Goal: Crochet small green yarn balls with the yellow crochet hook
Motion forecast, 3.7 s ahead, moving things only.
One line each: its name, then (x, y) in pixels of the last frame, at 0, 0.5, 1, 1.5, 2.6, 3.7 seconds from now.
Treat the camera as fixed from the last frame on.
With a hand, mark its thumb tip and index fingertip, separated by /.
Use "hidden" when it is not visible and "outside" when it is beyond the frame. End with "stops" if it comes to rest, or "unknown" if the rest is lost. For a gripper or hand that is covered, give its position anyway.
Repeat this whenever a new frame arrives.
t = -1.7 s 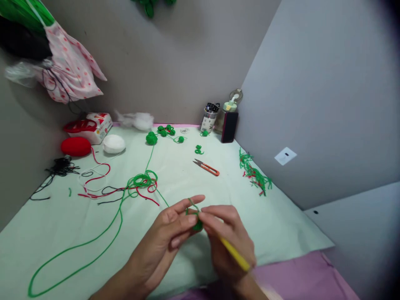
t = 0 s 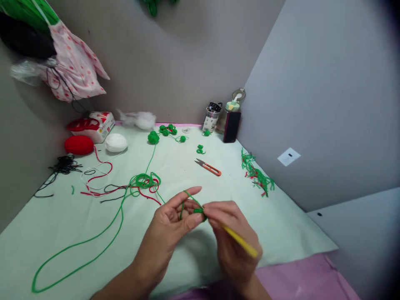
yellow crochet hook: (238, 239) (241, 212) (250, 222) (250, 242) (252, 223) (254, 227)
small green crochet piece with working yarn: (200, 213) (198, 214) (194, 215) (194, 212) (191, 207) (194, 211)
left hand: (206, 210)/(201, 188) (203, 210)/(201, 190) (198, 212)/(196, 190) (194, 211)/(193, 190) (198, 204)/(199, 189) (200, 206)/(198, 190)
right hand: (209, 217)/(199, 213) (218, 205)/(209, 208) (225, 216)/(212, 218) (218, 226)/(206, 223) (220, 212)/(213, 209) (222, 215)/(211, 213)

